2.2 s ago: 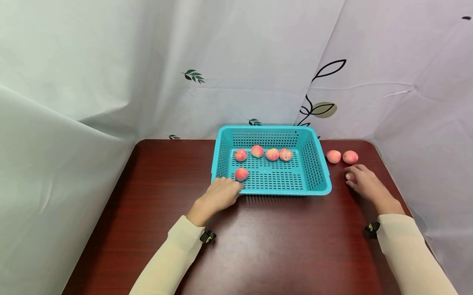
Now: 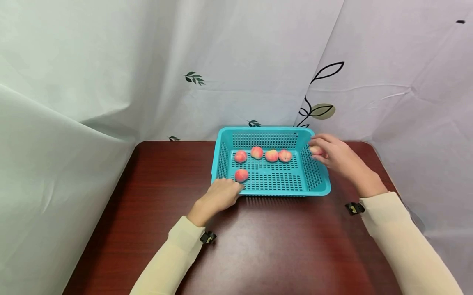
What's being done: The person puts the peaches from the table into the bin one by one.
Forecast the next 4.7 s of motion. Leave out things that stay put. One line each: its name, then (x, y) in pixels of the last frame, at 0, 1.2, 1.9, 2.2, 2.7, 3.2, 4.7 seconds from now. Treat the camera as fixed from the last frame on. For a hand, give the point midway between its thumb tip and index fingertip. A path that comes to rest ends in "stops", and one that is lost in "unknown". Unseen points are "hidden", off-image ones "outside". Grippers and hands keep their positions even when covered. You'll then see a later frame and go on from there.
pink peach: (316, 150) (277, 153) (262, 159) (260, 164) (258, 167) (258, 170) (259, 171)
right hand: (310, 151) (269, 158) (256, 164) (258, 167) (254, 175) (254, 177) (250, 176)

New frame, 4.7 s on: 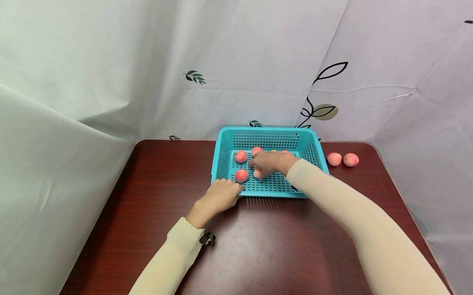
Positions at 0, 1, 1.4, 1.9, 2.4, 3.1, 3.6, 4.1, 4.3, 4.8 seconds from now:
right hand: (251, 177) (257, 168) (270, 165) (292, 154) (319, 148) (331, 151) (328, 157) (324, 162) stops

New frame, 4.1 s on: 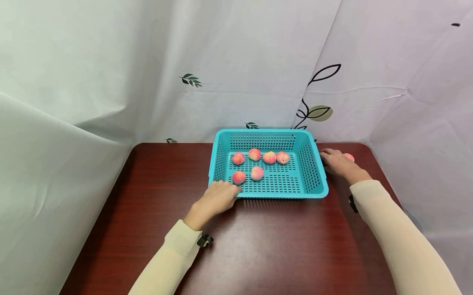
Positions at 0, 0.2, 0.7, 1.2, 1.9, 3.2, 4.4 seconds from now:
pink peach: (329, 160) (329, 159) (329, 160) (330, 158) (334, 152) (283, 155) (273, 166)
right hand: (320, 162) (320, 162) (321, 161) (324, 159) (328, 151) (276, 158) (270, 171)

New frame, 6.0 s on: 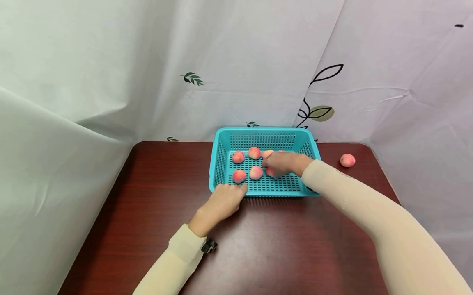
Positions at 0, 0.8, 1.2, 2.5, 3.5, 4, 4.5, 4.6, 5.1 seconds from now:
right hand: (266, 175) (268, 175) (268, 172) (320, 148) (345, 156) (343, 159) (341, 162) stops

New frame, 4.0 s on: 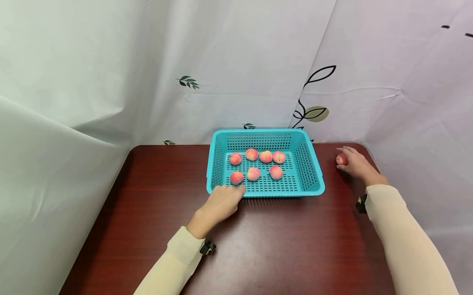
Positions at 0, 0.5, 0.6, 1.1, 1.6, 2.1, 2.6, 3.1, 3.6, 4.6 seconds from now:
pink peach: (342, 160) (342, 161) (341, 161) (341, 162) (337, 156) (326, 151) (308, 150) (294, 154) (288, 156) (290, 170)
right hand: (339, 158) (337, 161) (338, 161) (336, 163) (333, 157) (319, 152) (301, 154) (286, 158) (282, 159) (285, 174)

